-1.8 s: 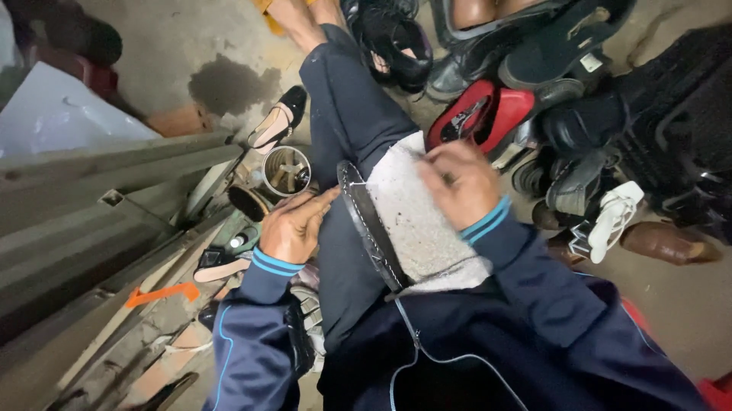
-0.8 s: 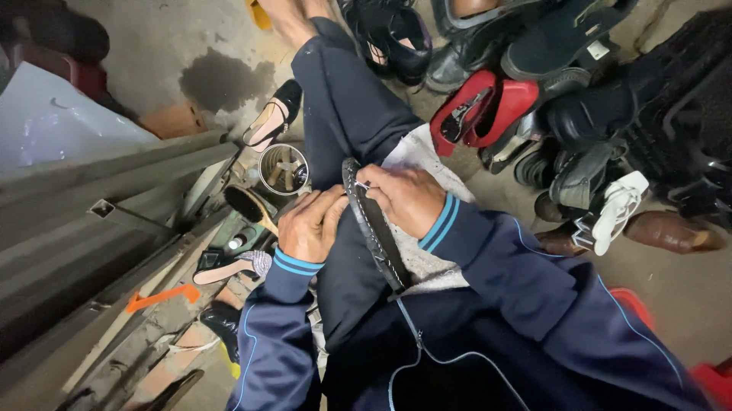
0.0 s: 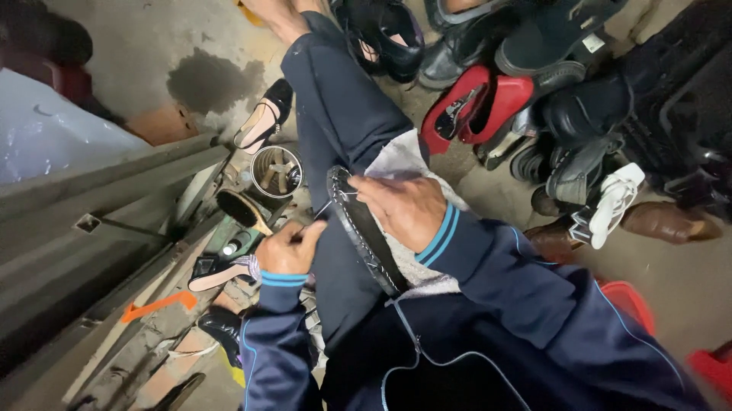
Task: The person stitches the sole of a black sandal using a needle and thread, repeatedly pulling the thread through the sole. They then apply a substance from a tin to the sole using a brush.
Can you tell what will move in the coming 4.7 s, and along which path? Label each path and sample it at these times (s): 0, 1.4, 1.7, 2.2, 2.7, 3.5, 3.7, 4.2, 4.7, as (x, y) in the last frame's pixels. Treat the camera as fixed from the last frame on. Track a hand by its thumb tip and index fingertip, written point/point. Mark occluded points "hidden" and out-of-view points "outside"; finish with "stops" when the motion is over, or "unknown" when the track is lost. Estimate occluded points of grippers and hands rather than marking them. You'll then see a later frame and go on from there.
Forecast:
black sandal with white stitching: (365, 233) (375, 229) (379, 227) (377, 226) (377, 226) (377, 226) (376, 226) (377, 226) (373, 280)
stitching awl needle: (315, 217) (338, 238) (334, 241) (339, 206) (310, 229) (345, 211) (345, 209) (355, 209) (363, 294)
white thread: (344, 194) (352, 202) (354, 201) (388, 186) (338, 199) hidden hidden hidden hidden
left hand: (324, 224)/(304, 239) (350, 223)/(350, 243) (350, 217)/(340, 245) (353, 198)/(354, 194) (327, 223)/(314, 198) (347, 209)/(356, 193) (344, 211)/(354, 195) (347, 211)/(357, 192) (357, 299)/(367, 282)
right hand: (358, 194)/(348, 183) (363, 206)/(378, 202) (366, 207)/(387, 201) (428, 193)/(444, 213) (437, 169)/(446, 149) (395, 196)/(376, 207) (363, 228)/(379, 191) (365, 229)/(390, 225) (392, 271)/(411, 278)

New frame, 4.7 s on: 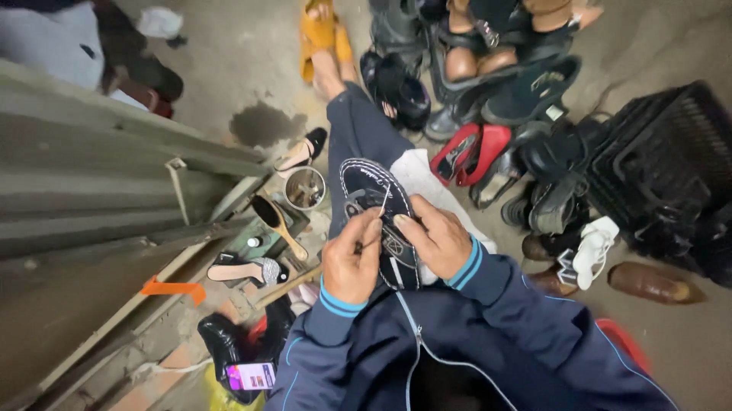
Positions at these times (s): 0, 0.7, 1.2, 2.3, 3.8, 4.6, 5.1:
black sandal with white stitching: (383, 224) (422, 292) (496, 267) (483, 268) (484, 242) (405, 244) (394, 252)
stitching awl needle: (376, 219) (403, 295) (344, 297) (458, 237) (464, 210) (383, 207) (353, 210)
white thread: hidden (493, 223) (493, 223) (493, 223) (493, 223) (493, 223) (391, 185)
left hand: (372, 223)/(381, 208) (387, 317)/(396, 302) (363, 278)/(366, 262) (442, 257)/(453, 235) (438, 232)/(458, 209) (357, 218)/(381, 210) (345, 212)/(357, 209)
right hand: (399, 215)/(413, 229) (449, 282)/(453, 277) (551, 258)/(545, 264) (477, 241)/(479, 234) (482, 229)/(480, 214) (396, 239)/(398, 210) (375, 218)/(377, 211)

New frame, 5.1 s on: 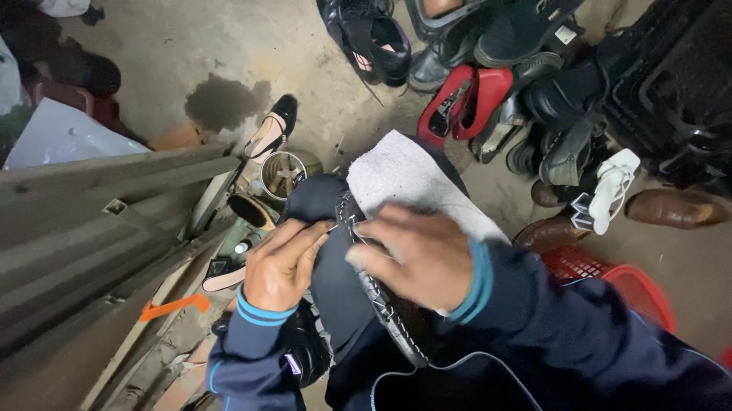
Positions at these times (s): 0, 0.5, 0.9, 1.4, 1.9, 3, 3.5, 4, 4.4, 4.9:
black sandal with white stitching: (380, 282) (389, 284) (393, 277) (397, 274) (393, 278) (415, 259) (415, 264) (416, 264) (420, 261) (422, 257)
stitching awl needle: (328, 229) (341, 231) (347, 225) (311, 245) (319, 246) (363, 225) (332, 253) (363, 238) (381, 241) (373, 227)
white thread: (357, 231) (366, 235) (370, 216) (354, 217) (339, 228) (374, 207) (368, 219) (378, 211) (398, 233) (375, 218)
left hand: (319, 234)/(333, 226) (337, 231)/(346, 226) (347, 228)/(352, 224) (326, 255)/(295, 272) (324, 246)/(333, 263) (375, 215)/(365, 206) (347, 242)/(349, 238) (368, 224)/(369, 212) (377, 220)/(378, 230) (363, 245)/(372, 225)
right hand: (351, 249)/(355, 227) (380, 241)/(381, 234) (368, 215)/(354, 205) (381, 211)/(362, 189) (448, 280)/(443, 281) (405, 228)/(400, 193) (440, 207)/(441, 199) (402, 247)/(401, 201) (402, 258)/(413, 231) (414, 229)/(415, 205)

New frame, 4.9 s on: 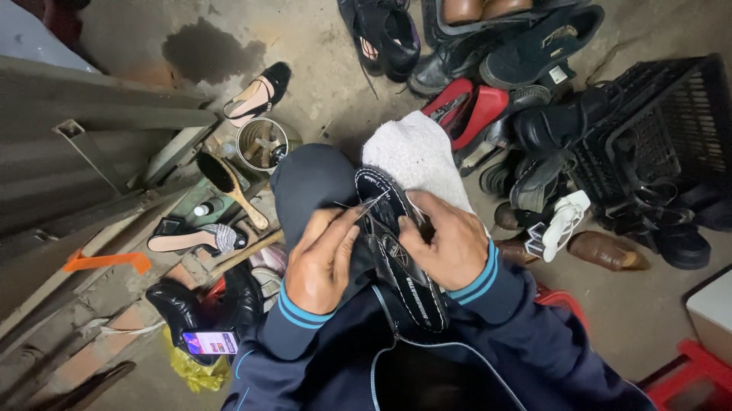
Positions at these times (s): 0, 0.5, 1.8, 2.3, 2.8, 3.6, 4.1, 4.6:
black sandal with white stitching: (400, 251) (400, 248) (386, 260) (379, 266) (382, 269) (380, 265) (401, 273) (390, 262)
stitching awl needle: (365, 210) (380, 204) (356, 209) (335, 215) (343, 217) (281, 248) (295, 239) (320, 251)
white thread: (355, 205) (355, 205) (355, 205) (355, 205) (355, 206) (313, 225) (335, 209) (347, 212)
left hand: (351, 226)/(364, 208) (364, 228)/(379, 209) (333, 219)/(360, 209) (325, 220)/(338, 211) (340, 221)/(342, 221) (300, 253)/(274, 269) (314, 235)/(309, 246) (349, 237)/(349, 251)
right hand: (400, 221)/(404, 198) (404, 214)/(402, 200) (364, 233)/(375, 208) (391, 208)/(389, 189) (376, 210)/(362, 199) (393, 232)/(391, 244) (411, 267)/(395, 247) (373, 240)/(380, 206)

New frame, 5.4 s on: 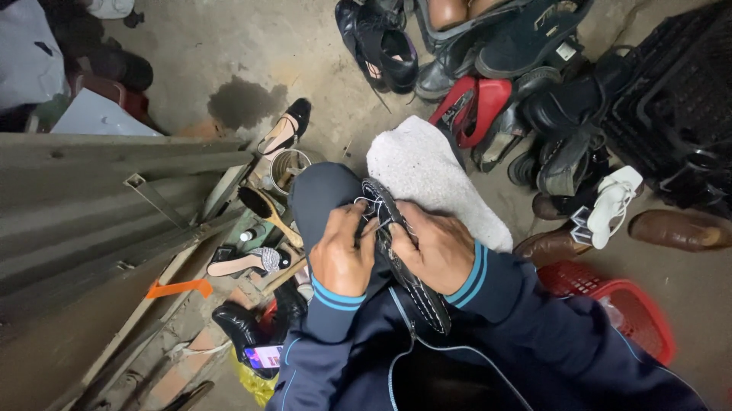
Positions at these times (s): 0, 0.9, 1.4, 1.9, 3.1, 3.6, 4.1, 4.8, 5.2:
black sandal with white stitching: (406, 256) (401, 258) (404, 259) (407, 259) (418, 245) (403, 259) (396, 259) (395, 269) (395, 269)
stitching awl needle: (367, 231) (346, 248) (372, 242) (374, 236) (398, 216) (365, 225) (368, 221) (356, 228) (358, 228)
white thread: (371, 207) (382, 213) (381, 227) (383, 227) hidden hidden hidden (379, 219) (383, 221)
left hand: (374, 219)/(363, 206) (364, 237)/(369, 238) (376, 239)/(382, 246) (380, 236)/(381, 246) (386, 244)/(395, 218) (336, 250)/(363, 233) (342, 235)/(366, 224) (355, 233)/(362, 226) (359, 227)/(364, 229)
right hand: (389, 227)/(393, 206) (406, 232)/(398, 197) (398, 284)/(406, 235) (393, 259)/(404, 232) (425, 231)/(427, 227) (383, 251)/(390, 222) (374, 251)/(386, 221) (391, 224)/(395, 216) (391, 227)/(382, 224)

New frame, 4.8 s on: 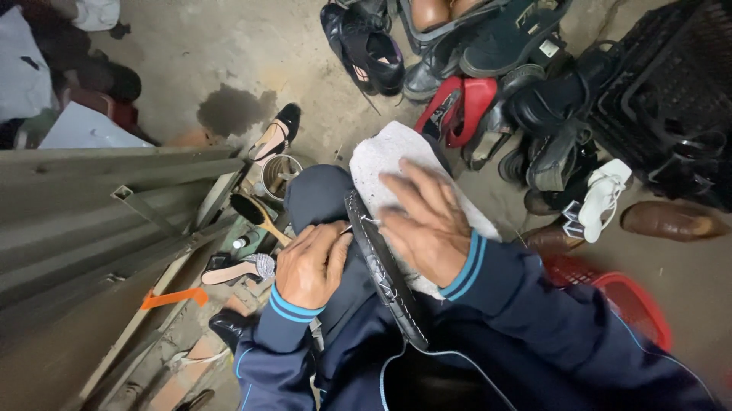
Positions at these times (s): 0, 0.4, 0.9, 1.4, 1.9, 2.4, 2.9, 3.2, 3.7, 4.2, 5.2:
black sandal with white stitching: (384, 269) (384, 269) (382, 271) (388, 268) (386, 268) (397, 261) (397, 259) (402, 260) (401, 258) (401, 261) (405, 254)
stitching awl needle: (345, 229) (347, 229) (341, 236) (323, 253) (317, 252) (328, 245) (347, 278) (355, 239) (349, 241) (348, 258) (377, 228)
white thread: (368, 220) (371, 222) (366, 222) (344, 235) (346, 226) (364, 218) (365, 234) (367, 226) (369, 217) (367, 226) (384, 223)
left hand: (344, 235)/(352, 227) (349, 229)/(354, 230) (348, 242)/(336, 248) (335, 256)/(323, 273) (335, 237)/(326, 215) (344, 226)/(346, 208) (361, 272)/(364, 275) (363, 236)/(353, 255) (366, 231)/(366, 228) (367, 246)/(367, 254) (362, 245)/(376, 226)
right hand: (380, 225)/(384, 216) (380, 228)/(371, 225) (391, 220)/(374, 193) (404, 253)/(402, 258) (374, 264)/(369, 217) (380, 243)/(377, 201) (381, 244)/(378, 205) (383, 235)/(386, 201) (376, 237)/(397, 220) (468, 194)/(453, 206) (405, 235)/(411, 223)

